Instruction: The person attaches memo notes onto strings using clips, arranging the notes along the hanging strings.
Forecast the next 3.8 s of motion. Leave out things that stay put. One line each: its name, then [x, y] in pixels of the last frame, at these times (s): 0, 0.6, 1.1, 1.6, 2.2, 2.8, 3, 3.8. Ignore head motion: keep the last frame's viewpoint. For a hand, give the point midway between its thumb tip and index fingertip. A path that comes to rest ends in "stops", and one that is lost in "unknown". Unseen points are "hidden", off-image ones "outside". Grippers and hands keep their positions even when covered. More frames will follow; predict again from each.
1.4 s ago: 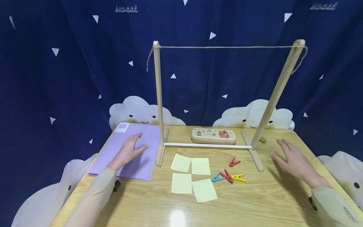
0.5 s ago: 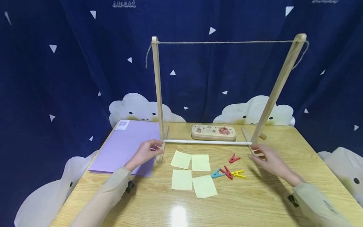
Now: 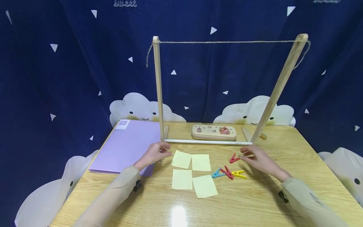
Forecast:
pale yellow memo note: [181, 160] [182, 159] [182, 160] [182, 160] [182, 159] [178, 157] [177, 153] [179, 116]
red clothespin: [234, 159] [233, 159] [233, 159] [234, 158] [234, 160] [235, 158] [236, 159] [226, 121]
left hand: [172, 150] [178, 152] [178, 152] [178, 153] [178, 151] [177, 148] [175, 144] [173, 106]
right hand: [242, 154] [239, 155] [239, 156] [238, 157] [238, 159] [239, 157] [238, 155] [228, 119]

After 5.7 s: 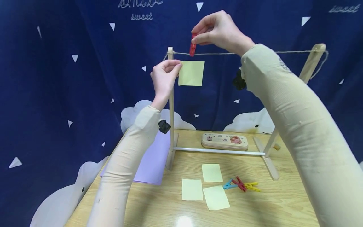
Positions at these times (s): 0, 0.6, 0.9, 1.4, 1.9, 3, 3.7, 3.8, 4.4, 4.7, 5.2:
red clothespin: [193, 45] [193, 48] [192, 49] [190, 51] stops
left hand: [183, 63] [183, 62] [181, 61] [181, 61] [180, 60] [180, 61] [177, 65] [177, 67] [178, 85] [184, 105] [194, 133]
right hand: [195, 37] [195, 40] [193, 41] [192, 43] [192, 43] [191, 45] [194, 43] [196, 42] [221, 65] [232, 101] [243, 144]

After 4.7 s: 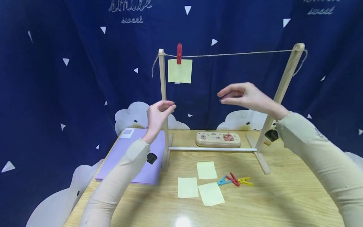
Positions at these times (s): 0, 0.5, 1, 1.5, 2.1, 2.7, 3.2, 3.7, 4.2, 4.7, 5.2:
pale yellow memo note: [206, 170] [206, 170] [206, 170] [206, 170] [207, 170] [206, 171] [204, 166] [202, 161] [209, 148] [214, 114] [214, 80]
yellow clothespin: [244, 181] [244, 181] [244, 181] [244, 181] [244, 181] [245, 180] [245, 179] [249, 173] [249, 161] [253, 109] [238, 64]
left hand: [176, 105] [187, 132] [193, 152] [198, 161] [200, 164] [199, 163] [198, 158] [200, 152] [205, 138] [209, 103] [205, 69]
right hand: [222, 99] [234, 140] [244, 164] [248, 172] [248, 175] [250, 179] [250, 182] [252, 172] [252, 158] [255, 106] [242, 61]

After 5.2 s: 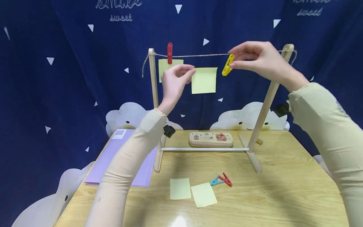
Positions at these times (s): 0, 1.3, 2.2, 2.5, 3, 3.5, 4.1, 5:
pale yellow memo note: [204, 81] [200, 75] stops
yellow clothespin: [228, 65] [204, 46] [202, 51] [203, 51] [201, 53] [200, 54] stops
left hand: [196, 69] [192, 64] stops
right hand: [233, 61] [207, 38] [204, 43] [205, 43] [203, 44] [201, 47] stops

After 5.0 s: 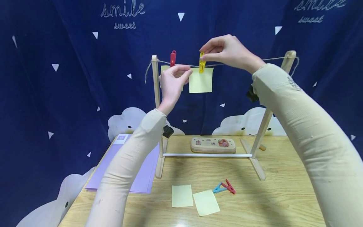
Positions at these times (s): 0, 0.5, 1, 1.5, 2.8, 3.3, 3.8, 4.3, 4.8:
pale yellow memo note: [182, 196] [182, 196] [182, 196] [182, 196] [182, 196] [182, 196] [183, 199] [186, 195] [187, 189]
left hand: [193, 69] [191, 72] [193, 80] [190, 103] [190, 176] [191, 186] [190, 187] [188, 183] [185, 179]
right hand: [203, 56] [204, 55] [211, 56] [226, 92] [234, 177] [232, 181] [231, 183] stops

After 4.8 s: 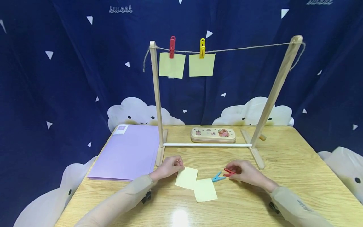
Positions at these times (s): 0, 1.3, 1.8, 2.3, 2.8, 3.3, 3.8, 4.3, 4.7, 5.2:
pale yellow memo note: [187, 178] [189, 161] [205, 141] [221, 111] [230, 83] [231, 70] stops
red clothespin: [230, 173] [237, 162] [243, 146] [249, 98] [252, 57] [242, 38] [239, 39] [237, 42] [237, 44] [235, 46]
left hand: [185, 168] [187, 152] [199, 133] [216, 99] [220, 73] [221, 61] [223, 59] stops
right hand: [229, 172] [236, 160] [243, 143] [250, 96] [255, 54] [246, 34] [242, 34] [240, 37] [239, 40] [238, 41]

